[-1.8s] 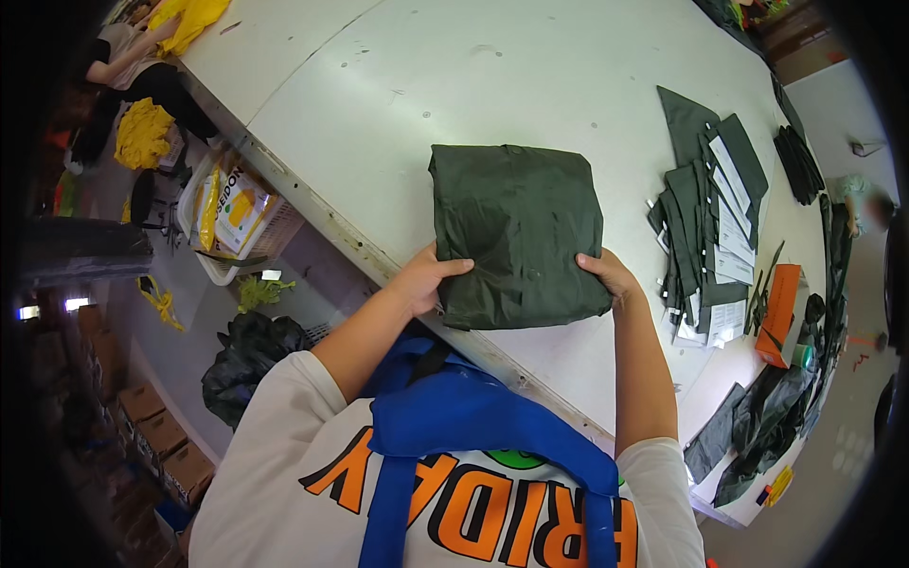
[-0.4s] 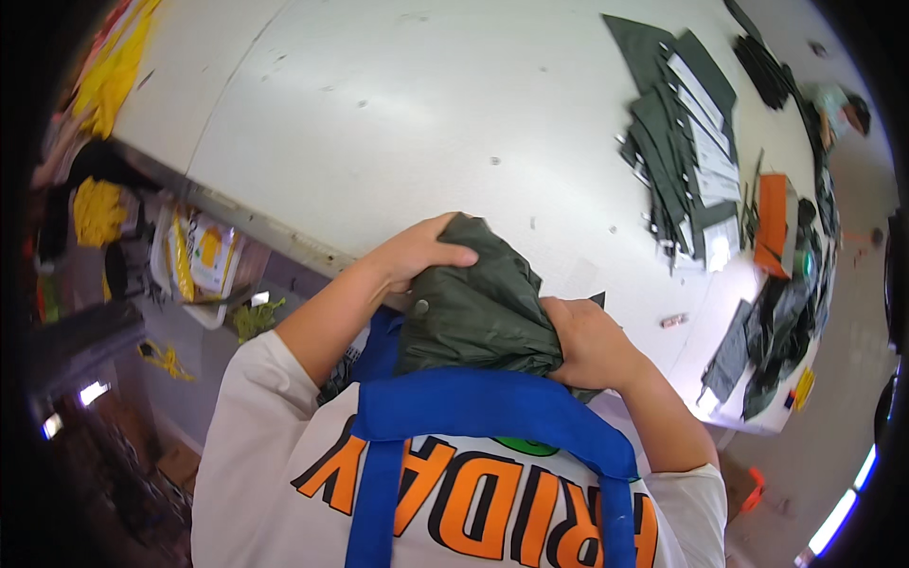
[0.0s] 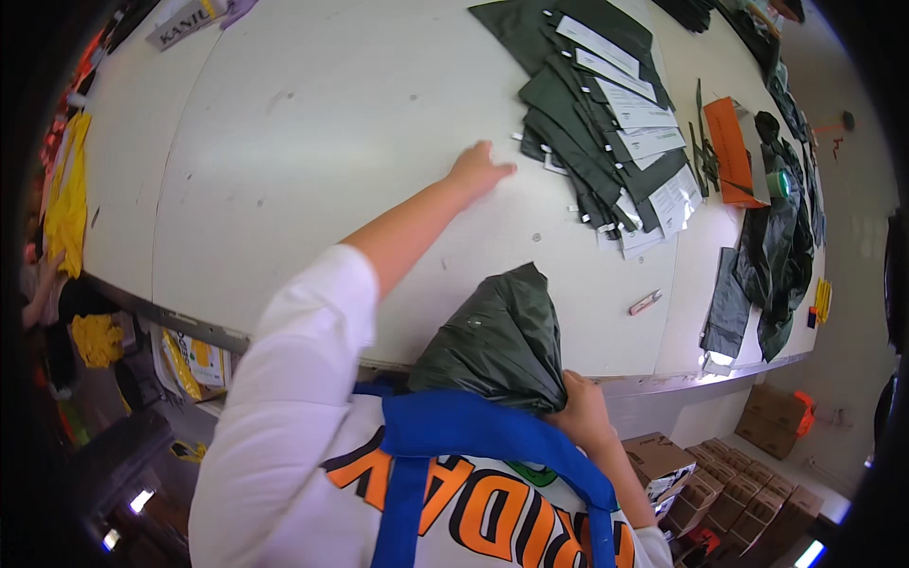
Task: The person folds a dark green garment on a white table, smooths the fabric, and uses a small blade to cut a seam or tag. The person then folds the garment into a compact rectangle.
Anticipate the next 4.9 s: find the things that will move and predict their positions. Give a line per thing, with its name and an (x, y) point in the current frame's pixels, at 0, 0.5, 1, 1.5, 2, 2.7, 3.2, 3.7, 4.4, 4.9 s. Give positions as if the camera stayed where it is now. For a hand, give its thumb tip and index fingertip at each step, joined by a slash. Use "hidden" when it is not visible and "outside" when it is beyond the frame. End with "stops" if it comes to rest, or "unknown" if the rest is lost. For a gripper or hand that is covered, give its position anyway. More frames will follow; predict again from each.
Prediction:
folded dark green garment: (497, 345) (560, 316) (530, 303) (503, 334) (501, 299) (489, 356) (516, 330) (507, 316) (497, 326) (492, 329)
dark green pouch with printed clear front: hidden (497, 178) (437, 243) (439, 226) (464, 205) (413, 235) (527, 218) (494, 242) (487, 235) (485, 234)
left hand: (513, 169)/(493, 145) (434, 236)/(421, 236) (409, 330)/(380, 305) (417, 292)/(420, 285) (414, 277)/(420, 268) (516, 270)/(515, 263) (458, 323)/(450, 254) (448, 346)/(466, 312) (479, 317)/(462, 277) (459, 339)/(455, 277)
right hand: (540, 412)/(553, 386) (577, 384)/(586, 359) (539, 345)/(548, 327) (548, 384)/(561, 363) (533, 339)/(550, 321) (507, 347)/(527, 296) (551, 302)/(552, 278) (535, 277)/(534, 268) (504, 276)/(500, 246) (494, 269)/(500, 235)

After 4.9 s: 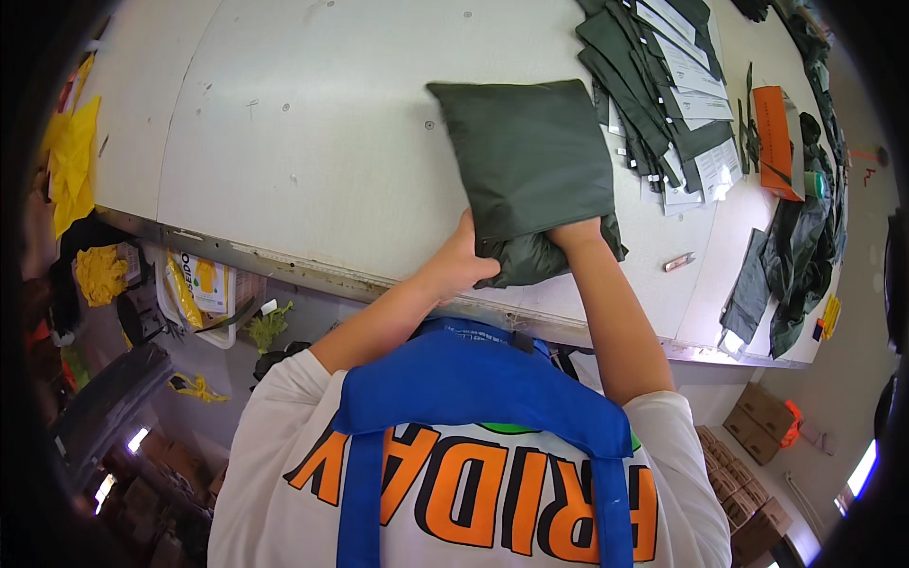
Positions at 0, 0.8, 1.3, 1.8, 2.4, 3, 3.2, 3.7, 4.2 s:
folded dark green garment: (525, 260) (508, 259) (500, 268) (494, 266) (477, 268) (440, 236) (464, 140) (495, 193) (577, 158)
dark green pouch with printed clear front: (528, 159) (521, 158) (529, 166) (522, 163) (506, 164) (532, 179) (524, 215) (531, 253) (545, 214)
left hand: (492, 265)/(492, 200) (479, 247)/(473, 194) (486, 253)/(489, 213) (476, 244)/(482, 198) (467, 260)/(445, 194) (467, 137)/(481, 78) (468, 203)/(438, 159) (482, 192)/(464, 175) (519, 198)/(518, 144)
right hand: (533, 198)/(542, 164) (539, 232)/(545, 191) (504, 210)/(511, 177) (487, 207)/(498, 178) (500, 241)/(505, 201) (505, 227)/(512, 193) (518, 150)/(537, 120) (515, 171)/(533, 138) (630, 48)/(613, 21)

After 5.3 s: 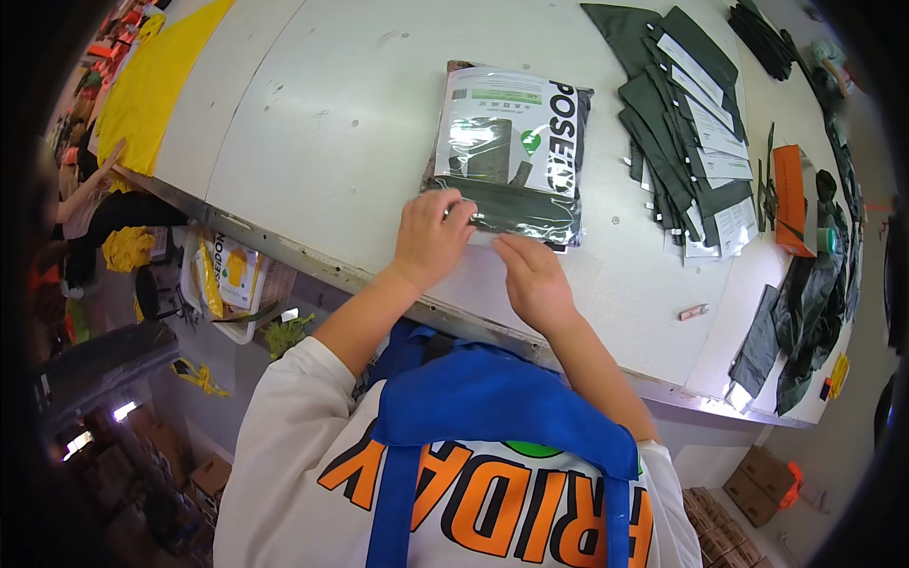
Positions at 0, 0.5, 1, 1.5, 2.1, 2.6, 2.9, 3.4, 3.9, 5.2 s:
folded dark green garment: hidden hidden hidden hidden (528, 190) (506, 266) (505, 285) (514, 281) (514, 286) (530, 236)
dark green pouch with printed clear front: (508, 153) (507, 140) (506, 133) (510, 144) (599, 241) (547, 303) (553, 306) (565, 311) (563, 317) (584, 254)
left hand: (469, 228)/(478, 214) (472, 211)/(486, 194) (485, 216)/(498, 203) (495, 235)/(519, 211) (484, 218)/(491, 139) (518, 235)/(503, 237) (520, 265)/(530, 253) (521, 269)/(526, 269) (506, 259)/(502, 248) (493, 257)/(489, 255)
right hand: (513, 268)/(501, 246) (474, 235)/(492, 217) (473, 198)/(476, 161) (597, 214)/(624, 191) (619, 146)/(647, 81) (533, 212)/(556, 197) (536, 242)/(554, 203) (539, 255)/(537, 222) (543, 246)/(549, 223) (525, 295)/(523, 256)

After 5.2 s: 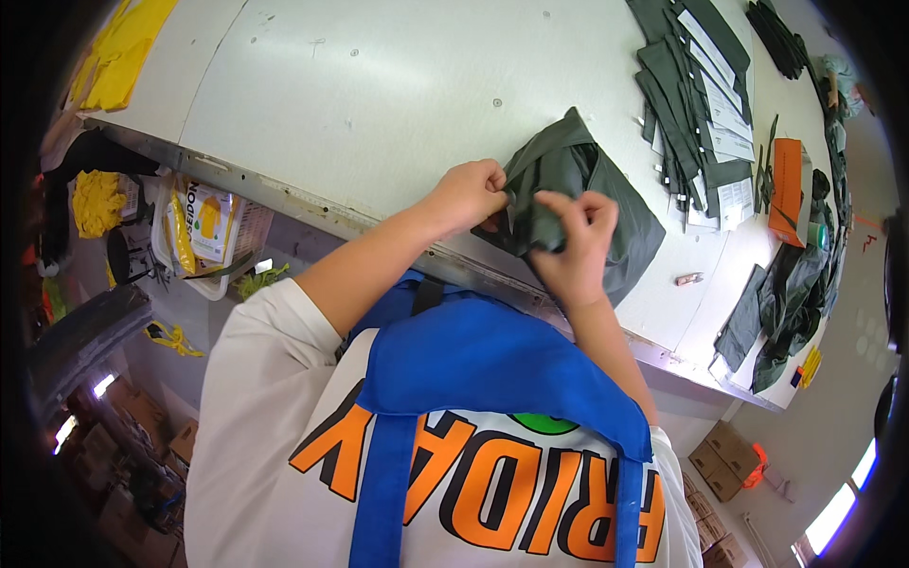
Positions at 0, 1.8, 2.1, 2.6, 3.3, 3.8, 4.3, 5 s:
dark green pouch with printed clear front: (604, 206) (595, 214) (598, 221) (596, 200) (556, 204) (545, 205) (549, 208) (646, 413)
left hand: (502, 201)/(498, 199) (538, 182)/(528, 176) (539, 182)/(531, 174) (520, 229)/(516, 224) (484, 256)/(477, 253) (469, 263)/(461, 260) (480, 244)/(470, 240) (623, 433)/(652, 381)
right hand: (539, 243)/(544, 200) (536, 239)/(542, 224) (514, 255)/(516, 246) (532, 222)/(538, 219) (547, 162)/(552, 161) (543, 148)/(549, 148) (549, 150)/(555, 148) (617, 429)/(645, 396)

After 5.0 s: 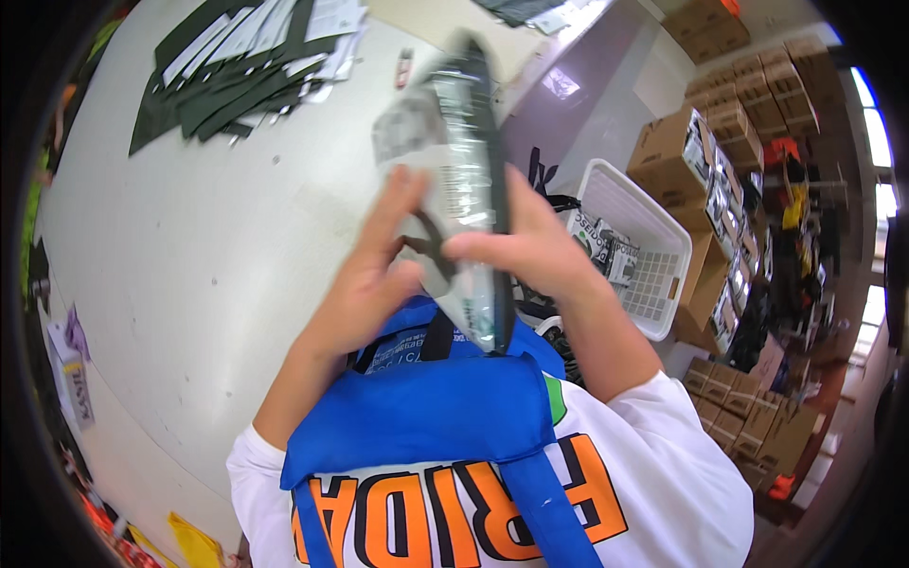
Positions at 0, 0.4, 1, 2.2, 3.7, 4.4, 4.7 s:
dark green pouch with printed clear front: (452, 192) (658, 237) hidden hidden hidden hidden hidden
dark green hooded rain jacket: hidden hidden hidden (477, 532) (167, 283) (183, 342) (182, 322)
left hand: (409, 271)/(411, 181) (594, 266)/(590, 228) (460, 392)/(446, 395) (487, 549)/(479, 549) (203, 347)/(181, 344) (241, 416)/(235, 408) (272, 404)/(244, 386)
right hand: (448, 249)/(465, 170) (701, 272)/(694, 265) (467, 270)/(450, 258) (477, 522)/(474, 525) (291, 386)/(285, 367) (231, 368)/(218, 374) (262, 363)/(229, 343)

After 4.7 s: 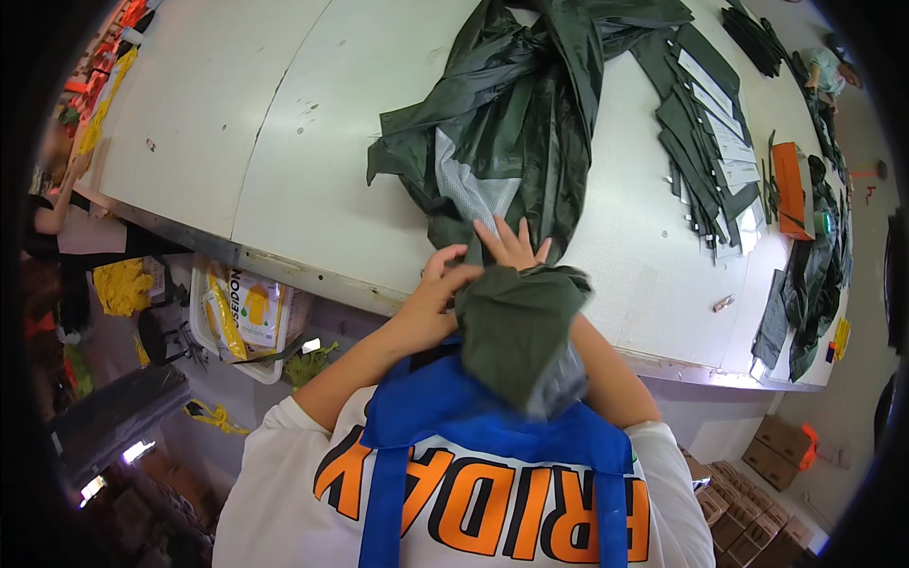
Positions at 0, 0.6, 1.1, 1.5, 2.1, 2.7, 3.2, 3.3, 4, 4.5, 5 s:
dark green hooded rain jacket: (508, 156) (484, 79) (480, 92) (486, 130) (486, 141) (561, 174) (566, 196) (574, 199) (563, 208) (577, 210) (561, 210)
left hand: (462, 306)/(477, 270) (447, 190)/(454, 173) (489, 205)/(481, 161) (518, 239)/(505, 197) (472, 252)/(472, 218) (451, 230)/(455, 206) (498, 299)/(493, 284) (498, 292)/(498, 279) (451, 255)/(436, 252) (513, 300)/(510, 251) (525, 310)/(546, 282)
right hand: (479, 265)/(486, 216) (462, 197)/(468, 141) (531, 219)/(520, 177) (547, 234)/(542, 213) (562, 269)/(547, 241) (655, 306)/(655, 294) (633, 308)/(648, 283) (563, 336)/(568, 304) (547, 348)/(561, 316) (508, 352)/(537, 300) (625, 312)/(636, 310)

